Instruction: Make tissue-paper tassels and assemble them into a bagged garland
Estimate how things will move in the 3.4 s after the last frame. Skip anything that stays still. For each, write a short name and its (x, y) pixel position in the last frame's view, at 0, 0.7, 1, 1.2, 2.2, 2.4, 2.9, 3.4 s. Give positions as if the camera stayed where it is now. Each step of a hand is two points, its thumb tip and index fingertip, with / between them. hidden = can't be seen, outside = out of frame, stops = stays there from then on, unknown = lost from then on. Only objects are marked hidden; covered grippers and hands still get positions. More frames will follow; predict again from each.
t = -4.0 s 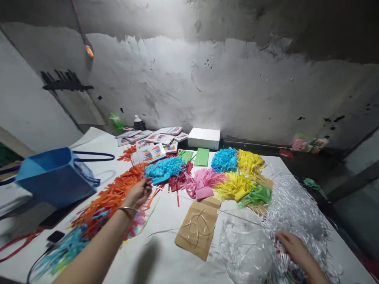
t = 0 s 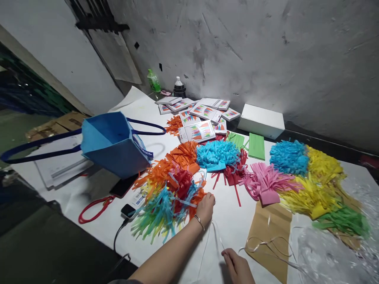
white ribbon string: (220, 239) (243, 274) outside outside outside outside outside outside
left hand: (215, 202)/(216, 204) (247, 261)/(239, 259) (260, 283)/(250, 279) outside/(262, 283) outside outside outside (295, 276)/(295, 271)
right hand: (224, 253)/(221, 260) (247, 274)/outside outside outside outside outside outside (341, 283)/outside

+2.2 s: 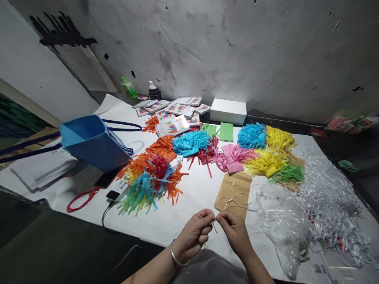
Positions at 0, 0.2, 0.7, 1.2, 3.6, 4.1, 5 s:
bunch of multicolored tassels: (149, 183) (149, 183) (149, 183) (149, 183) (173, 183) (173, 182) (170, 185)
white ribbon string: (215, 221) (211, 221) (216, 208) (231, 193) hidden (207, 206) (197, 205)
green tissue tassel: hidden hidden hidden hidden (167, 190) (163, 192) (176, 214)
yellow tissue tassel: hidden hidden hidden hidden (175, 169) (164, 172) (164, 172)
left hand: (214, 215)/(210, 219) (210, 208)/(206, 212) (216, 205)/(216, 207) (220, 194)/(226, 195) (159, 169)/(162, 164) (160, 173)/(160, 169) (173, 198)/(176, 193)
right hand: (217, 217)/(216, 224) (215, 223)/(215, 231) (223, 206)/(223, 215) (231, 181)/(231, 187) unknown

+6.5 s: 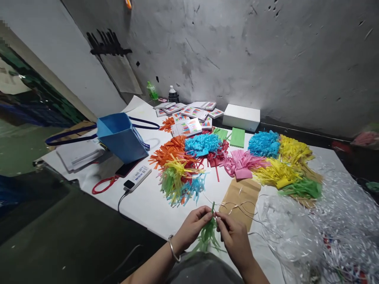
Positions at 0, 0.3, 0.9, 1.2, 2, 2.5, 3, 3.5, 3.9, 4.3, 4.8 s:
white ribbon string: (219, 211) (221, 212) (223, 215) (227, 210) (216, 204) (213, 209) (214, 215) (214, 216) (217, 219) (221, 215) (217, 214)
green tissue tassel: (208, 233) (207, 234) (195, 221) (193, 223) (212, 252) stops
yellow tissue tassel: (176, 168) (176, 168) (176, 168) (176, 168) (196, 202) (201, 235) (204, 240) (203, 239) (203, 234) (206, 237) (206, 231)
left hand: (213, 214)/(214, 219) (214, 215)/(214, 221) (218, 224)/(218, 227) (220, 237)/(219, 236) (196, 189)/(202, 184) (203, 202)/(204, 205) (206, 206)/(206, 209) (209, 210)/(207, 211) (213, 216)/(210, 217) (216, 218)/(214, 224) (218, 212)/(214, 215)
right hand: (218, 221)/(213, 215) (221, 220)/(216, 216) (219, 215)/(218, 215) (239, 200)/(238, 203) (218, 208)/(215, 208) (213, 217)/(209, 219) (215, 221)/(211, 222) (214, 222)/(210, 225) (212, 222)/(213, 217) (215, 220)/(213, 215) (214, 218)/(214, 223)

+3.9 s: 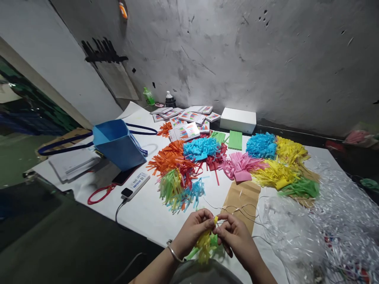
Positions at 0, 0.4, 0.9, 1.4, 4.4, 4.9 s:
white ribbon string: (219, 224) (223, 220) (219, 218) (216, 205) hidden hidden
green tissue tassel: (195, 251) (195, 251) (195, 251) (254, 239) hidden hidden
yellow tissue tassel: (207, 241) (209, 243) (209, 237) (257, 224) hidden hidden
pink tissue tassel: hidden hidden hidden hidden (156, 178) (176, 201)
left hand: (216, 221)/(212, 223) (218, 223)/(216, 230) (220, 216)/(216, 220) (182, 186)/(182, 191) (173, 173)/(176, 157) unknown
right hand: (215, 227)/(215, 222) (217, 225)/(215, 219) (216, 223)/(216, 228) (263, 212)/(259, 214) unknown

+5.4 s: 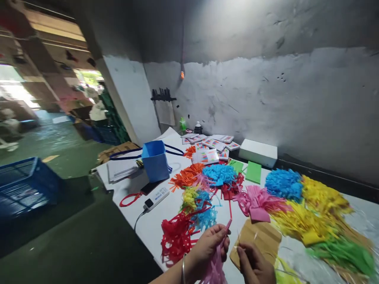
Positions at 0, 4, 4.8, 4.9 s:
white ribbon string: hidden (228, 240) (215, 229) (208, 224)
pink tissue tassel: (217, 262) (250, 269) stops
red tissue tassel: (179, 230) (181, 244) (182, 229) (184, 233)

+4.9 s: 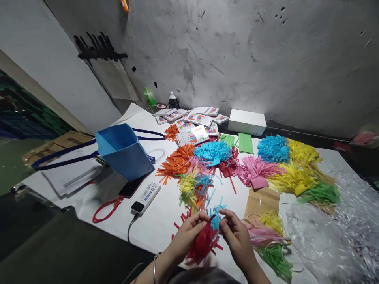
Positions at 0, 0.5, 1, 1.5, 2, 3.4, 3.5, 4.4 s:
white ribbon string: (228, 219) (245, 231) (279, 261) (291, 262) (285, 269) (267, 242) (270, 238) (282, 256)
red tissue tassel: (203, 241) (227, 263) outside outside outside (343, 254) stops
light blue tissue tassel: (216, 216) (216, 216) (216, 216) (216, 216) (216, 216) (221, 216) (221, 212) (269, 282)
left hand: (208, 222)/(209, 221) (238, 240)/(236, 243) (276, 257)/(272, 261) (288, 265)/(284, 272) (293, 279)/(288, 280) (217, 211)/(219, 211) (227, 213)/(229, 211) (273, 250)/(268, 243)
right hand: (221, 223)/(218, 220) (250, 240)/(244, 238) (283, 266)/(277, 272) (294, 273)/(291, 279) (286, 275)/(274, 264) (259, 245)/(255, 252) (264, 243)/(258, 248) (293, 269)/(281, 265)

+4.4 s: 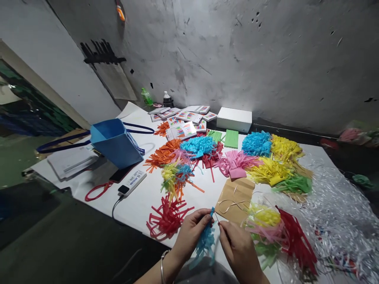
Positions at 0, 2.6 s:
bunch of multicolored tassels: (176, 177) (184, 177)
left hand: (212, 216)/(214, 214) (167, 174)/(170, 166)

